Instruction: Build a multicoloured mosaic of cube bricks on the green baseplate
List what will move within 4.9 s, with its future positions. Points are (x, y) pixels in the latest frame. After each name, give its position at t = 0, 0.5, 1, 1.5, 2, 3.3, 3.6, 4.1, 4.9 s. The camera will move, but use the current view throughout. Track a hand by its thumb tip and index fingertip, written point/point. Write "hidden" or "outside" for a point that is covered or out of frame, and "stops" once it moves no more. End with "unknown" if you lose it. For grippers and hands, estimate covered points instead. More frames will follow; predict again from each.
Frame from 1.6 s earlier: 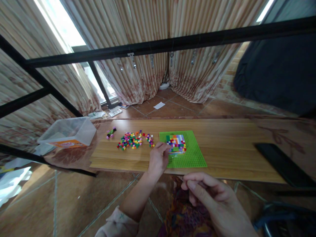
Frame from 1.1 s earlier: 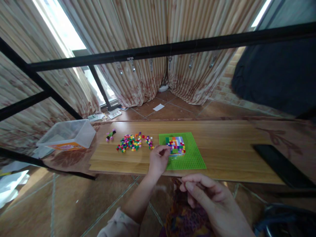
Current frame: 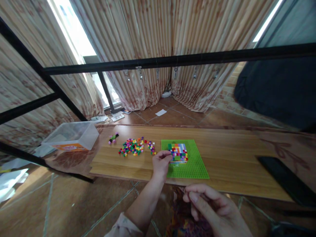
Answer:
small cube brick: hidden hidden hidden hidden (150, 152) (174, 152) (172, 150) (172, 151) hidden
left hand: (173, 156)/(172, 154) (172, 156)/(172, 155) (160, 160)/(160, 157) (151, 157)/(153, 152) (152, 156)/(154, 154) (173, 154)/(175, 155) (174, 153)/(172, 153) (176, 153)/(172, 151) (169, 151)/(170, 153)

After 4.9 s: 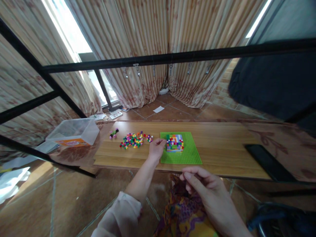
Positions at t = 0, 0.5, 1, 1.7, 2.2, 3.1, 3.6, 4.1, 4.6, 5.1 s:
small red cube brick: hidden hidden hidden hidden hidden hidden (159, 145) (169, 142) (172, 143) (172, 143)
left hand: (166, 141)/(167, 144) (165, 146)/(166, 142) (170, 143)/(167, 140) (170, 143)/(167, 140) (167, 155)/(167, 147) (153, 147)/(153, 146) (157, 148)/(161, 147) (168, 145)/(171, 143) (171, 145)/(175, 145) (172, 145)/(174, 144)

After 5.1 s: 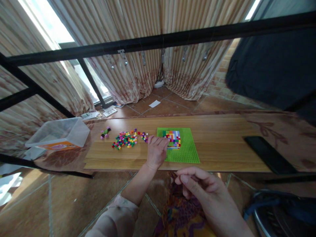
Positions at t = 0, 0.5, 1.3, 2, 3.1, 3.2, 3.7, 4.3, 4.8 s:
left hand: (168, 143)/(170, 142) (166, 142)/(169, 141) (168, 144)/(169, 142) (164, 143)/(167, 142) (167, 144)/(170, 142) (166, 145)/(170, 142) (163, 147)/(170, 142) (137, 140)/(138, 136) (131, 133)/(133, 132)

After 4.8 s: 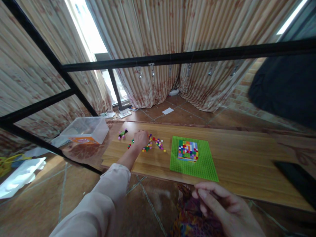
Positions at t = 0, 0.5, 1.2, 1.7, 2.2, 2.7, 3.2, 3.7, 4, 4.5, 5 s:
left hand: (147, 137)/(148, 136) (169, 146)/(171, 145) (188, 152)/(189, 152) (188, 153)/(189, 155) (186, 157)/(189, 154) (187, 157)/(188, 153) (184, 159)/(188, 150) (182, 162)/(188, 150) (179, 161)/(184, 146) (183, 167)/(189, 151) (158, 153)/(162, 148)
right hand: (198, 191)/(193, 190) (199, 189)/(194, 189) (206, 190)/(199, 190) (208, 189)/(201, 190) (208, 189)/(198, 190) (208, 197)/(202, 195) (205, 196)/(199, 193) (206, 195)/(199, 193) (205, 194)/(198, 193) (206, 195)/(199, 193) (203, 197)/(199, 193)

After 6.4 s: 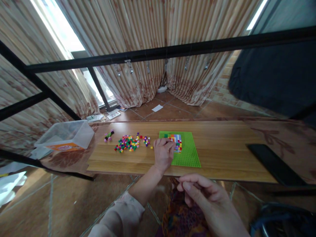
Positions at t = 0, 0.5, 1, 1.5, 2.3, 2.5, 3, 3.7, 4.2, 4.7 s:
left hand: (175, 145)/(176, 145) (174, 145)/(176, 145) (175, 148)/(176, 147) (174, 149)/(177, 147) (146, 156)/(149, 150) (149, 151)/(152, 146) (157, 150)/(160, 149) (178, 146)/(177, 147) (177, 145)/(177, 146) (175, 147)/(176, 148)

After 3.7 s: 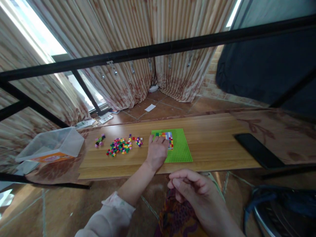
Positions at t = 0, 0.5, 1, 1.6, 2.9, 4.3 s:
left hand: (170, 144)/(169, 145) (169, 143)/(168, 144) (167, 145)/(168, 146) (162, 152)/(168, 147) (125, 157)/(127, 156) (167, 146)/(169, 148)
right hand: (173, 179)/(170, 181) (174, 177)/(171, 179) (174, 178)/(170, 179) (174, 186)/(172, 182) (167, 186)/(166, 184) (171, 181)/(168, 181)

